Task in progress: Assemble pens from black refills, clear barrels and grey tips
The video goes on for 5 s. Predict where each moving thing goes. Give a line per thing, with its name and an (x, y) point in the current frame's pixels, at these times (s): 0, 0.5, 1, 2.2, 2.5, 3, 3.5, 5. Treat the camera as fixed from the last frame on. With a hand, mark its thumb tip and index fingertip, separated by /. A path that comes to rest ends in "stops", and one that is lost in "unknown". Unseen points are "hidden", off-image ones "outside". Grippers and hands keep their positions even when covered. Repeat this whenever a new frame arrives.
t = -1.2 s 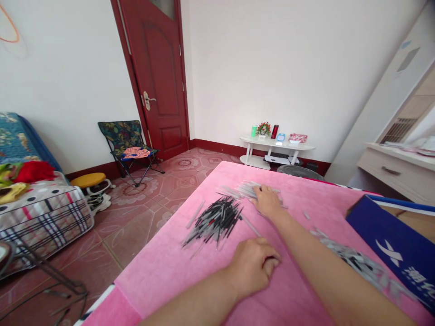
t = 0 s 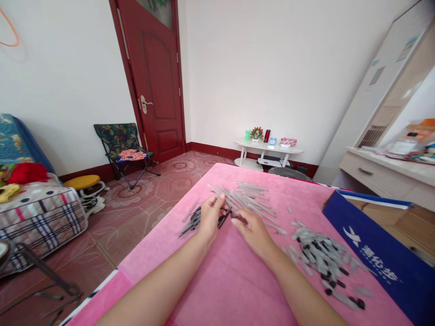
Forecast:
clear pen barrel: (219, 197) (204, 188) (210, 192) (227, 205) (229, 211) stops
black pen refill: hidden hidden (242, 211) (259, 198) hidden hidden hidden hidden
left hand: (223, 196)/(228, 198) (210, 187)/(212, 187) (211, 189)/(213, 189) (231, 205)/(230, 203) (234, 210)/(233, 208) stops
right hand: (234, 221)/(232, 221) (216, 240)/(211, 240) (245, 215)/(241, 210) (272, 196)/(271, 194) (277, 207)/(277, 215) (289, 238)/(290, 238) (310, 234)/(308, 234) (260, 214)/(261, 216)

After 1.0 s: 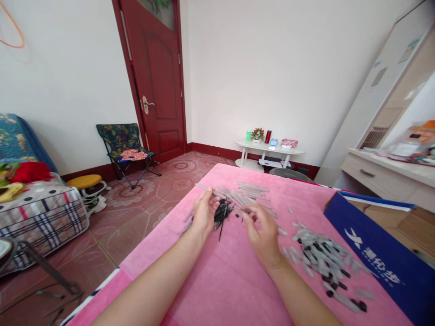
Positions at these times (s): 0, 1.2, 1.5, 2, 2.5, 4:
clear pen barrel: (211, 192) (228, 205) (230, 211) stops
black pen refill: (243, 211) (261, 198) hidden hidden hidden hidden
left hand: (213, 190)/(214, 189) (233, 205)/(231, 203) (236, 210)/(234, 208) stops
right hand: (247, 215)/(243, 211) (273, 196)/(273, 195) (278, 208)/(278, 216) (290, 239)/(291, 239) (311, 235)/(310, 235) (262, 215)/(262, 216)

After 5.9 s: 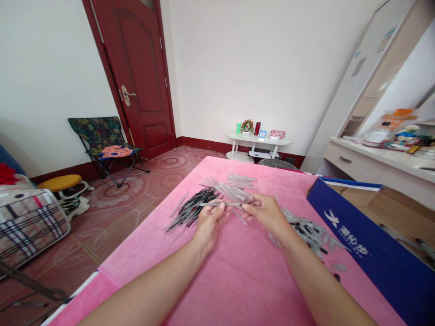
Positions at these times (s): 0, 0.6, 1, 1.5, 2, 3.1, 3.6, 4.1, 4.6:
clear pen barrel: (223, 204) (223, 205) (223, 204) (224, 205) (223, 205) (221, 205) (230, 209) (239, 214) (239, 213)
small pen tip: (243, 206) hidden hidden hidden hidden (231, 224) hidden hidden hidden
translucent grey pen cap: hidden hidden hidden hidden hidden hidden (263, 197) (260, 201) (254, 204)
right hand: (243, 206)/(246, 206) (243, 204)/(246, 207) (242, 203)/(243, 210) (242, 202)/(245, 213) (241, 204)/(244, 212) (273, 238)/(274, 232) (264, 197)/(262, 193) (260, 197)/(261, 195) (253, 200)/(257, 206)

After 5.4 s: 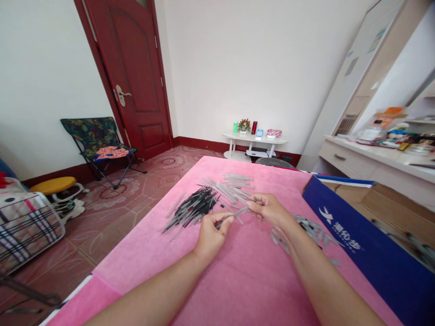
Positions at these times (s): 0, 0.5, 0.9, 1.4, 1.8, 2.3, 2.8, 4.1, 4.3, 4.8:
clear pen barrel: hidden hidden hidden hidden hidden hidden (218, 199) (204, 193) stops
black pen refill: hidden hidden hidden hidden hidden hidden hidden (236, 206) (236, 203) (226, 202)
left hand: (234, 218)/(238, 218) (233, 218)/(237, 218) (231, 212)/(237, 211) (234, 213)/(239, 210) (236, 213)/(240, 217) (230, 210)/(237, 214) (223, 202)/(225, 208) (200, 186)/(204, 188) (202, 187)/(206, 189) (195, 188)/(198, 189)
right hand: (246, 204)/(253, 209) (245, 202)/(254, 209) (257, 195)/(263, 203) unknown

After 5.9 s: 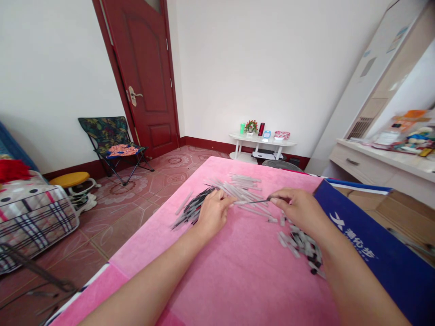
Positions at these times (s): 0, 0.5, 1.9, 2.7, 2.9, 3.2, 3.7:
clear pen barrel: (231, 203) (235, 204) (237, 207) (240, 211) stops
small pen tip: hidden hidden (261, 201) (255, 206) stops
left hand: (229, 205)/(240, 200) (238, 206)/(245, 206) (239, 209)/(245, 204) (241, 213)/(249, 208) stops
right hand: (274, 199)/(268, 201) (276, 188)/(275, 182) (263, 203)/(262, 201) (258, 207)/(255, 206) (258, 207)/(255, 206) (257, 206)/(254, 207) (255, 202)/(256, 213)

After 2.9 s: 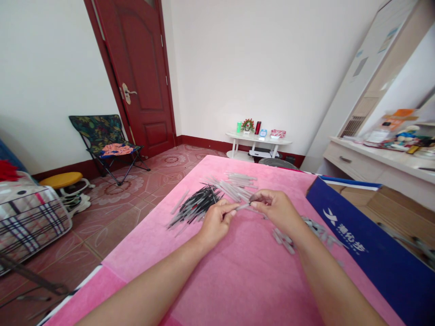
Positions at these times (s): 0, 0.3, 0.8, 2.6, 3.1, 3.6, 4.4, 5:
clear pen barrel: (236, 209) (236, 208) (236, 210) (232, 208) (232, 207) (223, 198) (225, 199) (224, 203)
small pen tip: (250, 204) (249, 204) (250, 206) (245, 202) (245, 200) (217, 184) (206, 193) (206, 197)
translucent grey pen cap: hidden hidden hidden hidden (268, 207) (257, 198) (244, 203) (243, 206)
left hand: (236, 211)/(244, 205) (236, 212)/(243, 206) (236, 212)/(244, 205) (232, 210)/(240, 205) (233, 210)/(240, 207) (225, 198)/(226, 194) (221, 197)/(218, 194) (222, 200)/(216, 200)

